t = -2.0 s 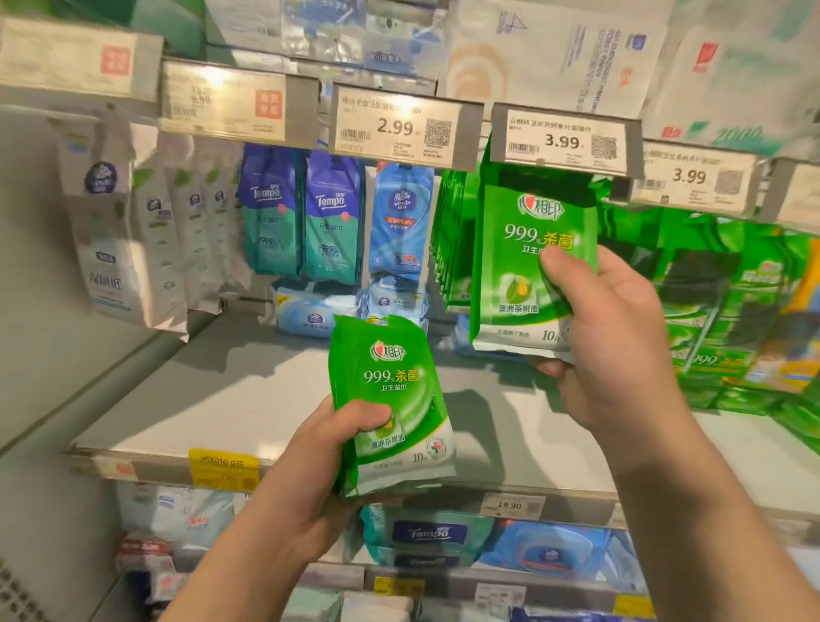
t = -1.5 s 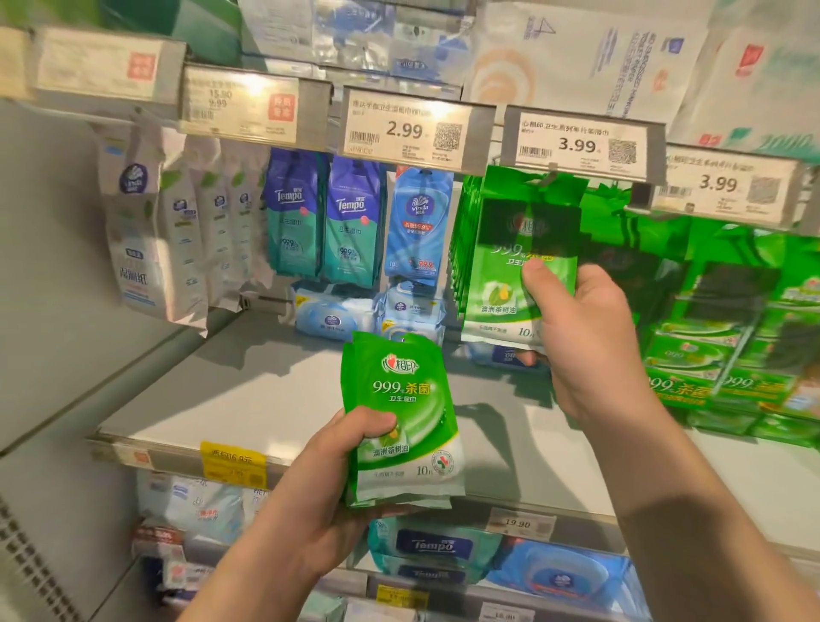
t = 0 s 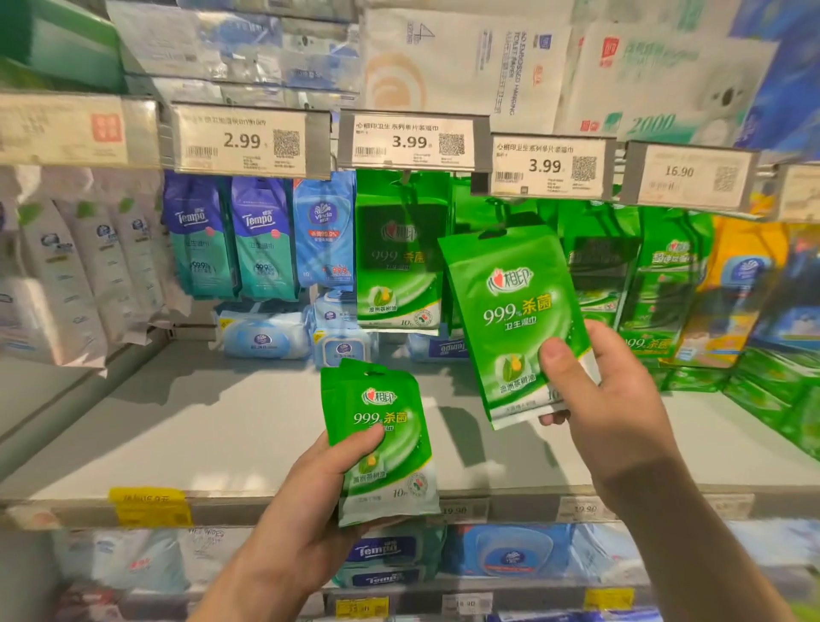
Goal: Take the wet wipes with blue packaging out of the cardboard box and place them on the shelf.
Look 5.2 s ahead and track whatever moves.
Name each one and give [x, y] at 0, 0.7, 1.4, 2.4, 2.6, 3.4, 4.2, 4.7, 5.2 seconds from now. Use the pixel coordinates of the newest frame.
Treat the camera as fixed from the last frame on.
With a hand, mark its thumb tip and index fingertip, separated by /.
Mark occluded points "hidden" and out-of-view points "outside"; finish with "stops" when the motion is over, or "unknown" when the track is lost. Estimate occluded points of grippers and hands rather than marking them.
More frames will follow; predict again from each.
green wet wipes pack: [518, 323] [534, 288] [503, 279] [500, 240] [500, 240] [500, 240] [500, 240] hidden hidden
green wet wipes pack: [379, 442] [373, 443] [364, 445] [403, 346] [417, 284] [426, 264] [399, 261] stops
green wet wipes pack: hidden hidden hidden [318, 446] [321, 441] [317, 449] [339, 402] [505, 322] [526, 291]
left hand: [389, 437]/[401, 420] [380, 437]/[393, 420] [365, 452]/[381, 428] [330, 451]/[336, 425] [333, 449]/[343, 420] [328, 457]/[340, 431] [333, 415]/[354, 380] [502, 376]/[504, 365] [511, 342]/[512, 345]
right hand: [542, 341]/[537, 327] [551, 301]/[548, 287] [516, 311]/[516, 323] [434, 351]/[437, 347] [446, 286]/[452, 285] [440, 261]/[449, 267] [438, 340]/[443, 356] [536, 362]/[518, 372] [557, 313]/[542, 337]

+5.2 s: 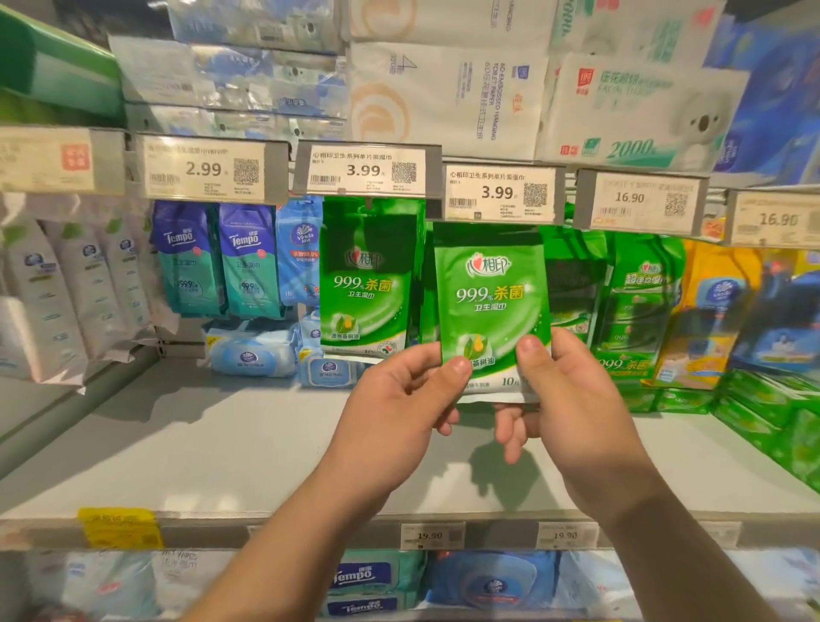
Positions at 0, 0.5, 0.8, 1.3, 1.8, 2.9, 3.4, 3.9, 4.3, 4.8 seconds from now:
green wet wipes pack: [493, 312] [474, 303] [452, 308] [452, 308] hidden hidden hidden hidden hidden hidden
left hand: [468, 363]/[474, 366] [439, 368]/[450, 378] [389, 417]/[400, 418] [208, 582]/[194, 525] unknown
right hand: [517, 334]/[506, 358] [491, 350]/[494, 380] [470, 404]/[460, 415] [286, 515]/[266, 506] unknown

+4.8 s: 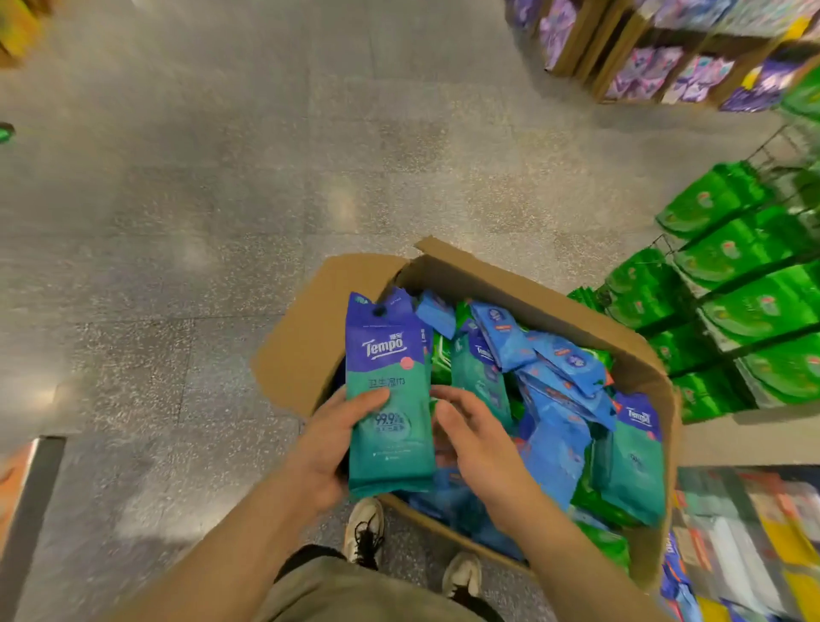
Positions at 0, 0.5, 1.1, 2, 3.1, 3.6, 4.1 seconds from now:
blue and teal Tempo wipes pack: [388, 392] [298, 411] [294, 366] hidden hidden hidden hidden
blue and teal Tempo wipes pack: [403, 354] [400, 350] [340, 385] [286, 412] hidden hidden hidden
blue and teal Tempo wipes pack: [361, 399] [361, 399] [381, 376] [419, 333] [344, 372] [449, 376] [813, 504]
blue and teal Tempo wipes pack: [479, 372] [479, 372] [479, 372] hidden [473, 366] [562, 352] outside
left hand: [392, 402]/[401, 390] [288, 408]/[299, 396] [345, 371]/[355, 368] [278, 423]/[299, 393] [300, 379]/[363, 371] [412, 370]/[477, 376] [815, 424]/outside
right hand: [436, 402]/[428, 394] [368, 377]/[430, 347] [314, 425]/[354, 351] [410, 342]/[425, 332] [479, 495]/[523, 473] [547, 364]/[566, 337] outside

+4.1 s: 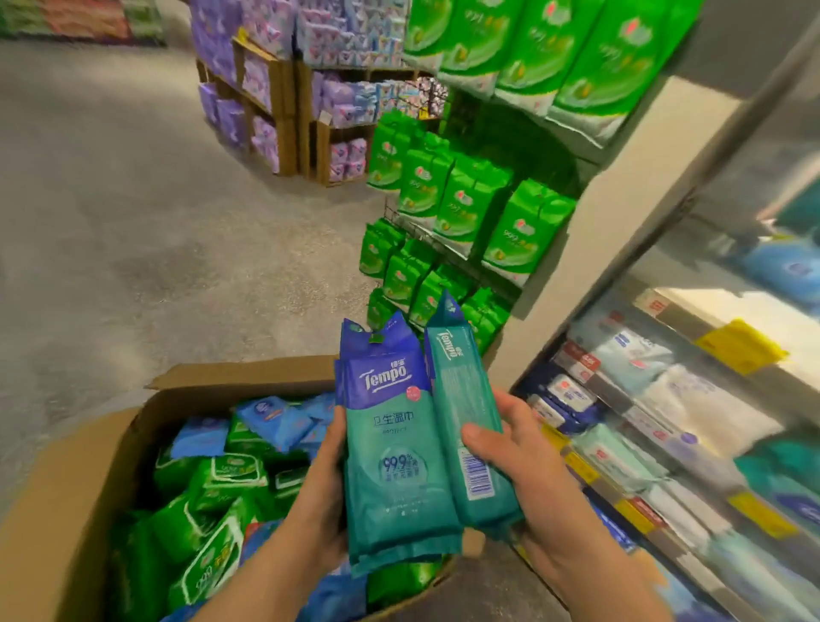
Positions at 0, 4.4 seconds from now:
blue and teal Tempo wipes pack: [395, 442] [751, 289]
blue and teal Tempo wipes pack: [469, 413] outside
left hand: [359, 397]/[415, 414] [732, 234]/[779, 264]
right hand: [458, 437]/[470, 398] outside

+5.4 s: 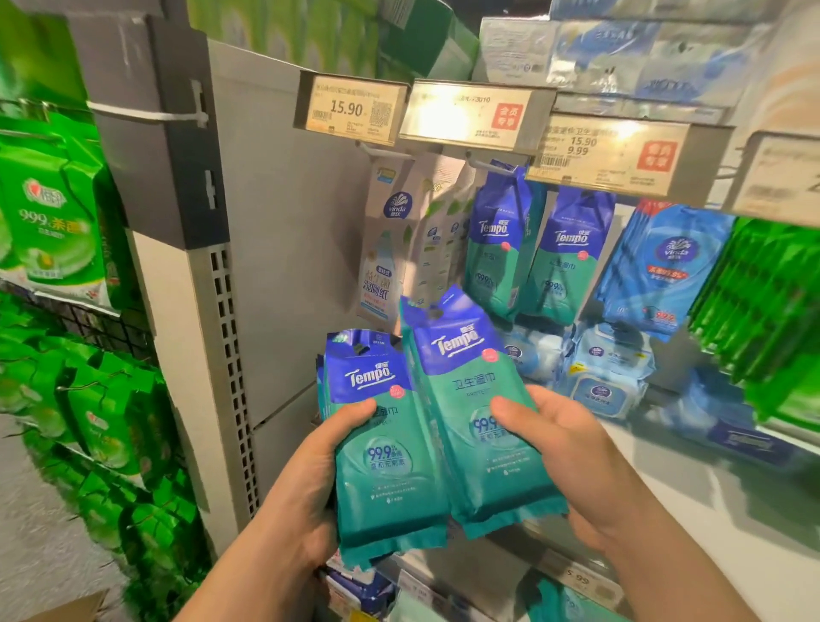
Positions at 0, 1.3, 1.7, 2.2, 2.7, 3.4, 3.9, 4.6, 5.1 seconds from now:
blue and teal Tempo wipes pack: [382, 446] [370, 452] [382, 448] [372, 447] [372, 448] [372, 446] [378, 458] [365, 474] [376, 475]
blue and teal Tempo wipes pack: [477, 410] [545, 337] [583, 283] [565, 315] [585, 281] [555, 311] [590, 275] [568, 304] [591, 284]
left hand: [385, 411]/[406, 413] [368, 412]/[385, 423] [381, 407]/[400, 420] [371, 407]/[388, 418] [371, 407]/[387, 417] [370, 407]/[388, 417] [374, 420]/[401, 425] [358, 431]/[389, 436] [370, 434]/[399, 438]
right hand: [486, 412]/[478, 401] [549, 366]/[568, 347] [582, 327]/[614, 299] [568, 330]/[570, 326] [586, 327]/[616, 295] [560, 342]/[577, 324] [595, 309]/[620, 287] [571, 333]/[587, 320] [601, 303]/[606, 291]

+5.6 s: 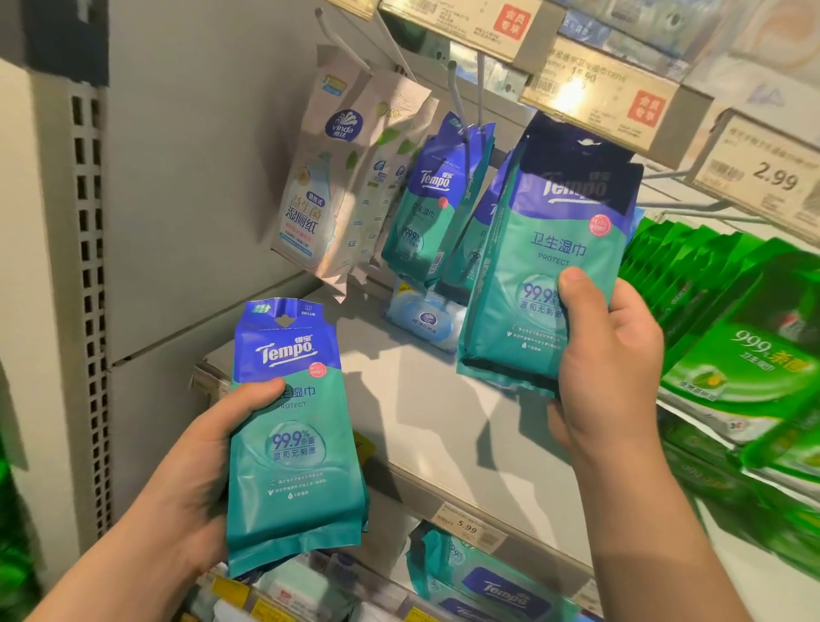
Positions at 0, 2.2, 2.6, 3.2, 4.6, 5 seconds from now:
blue and teal Tempo wipes pack: [293, 433] hidden hidden [272, 430] [256, 435] [246, 428]
blue and teal Tempo wipes pack: [551, 254] [547, 248] [542, 251] [491, 278] [451, 216] [449, 204]
right hand: [568, 275]/[558, 270] [560, 268]/[550, 266] [560, 262]/[546, 263] [497, 298]/[502, 300] [466, 240]/[468, 238] [457, 227]/[476, 223]

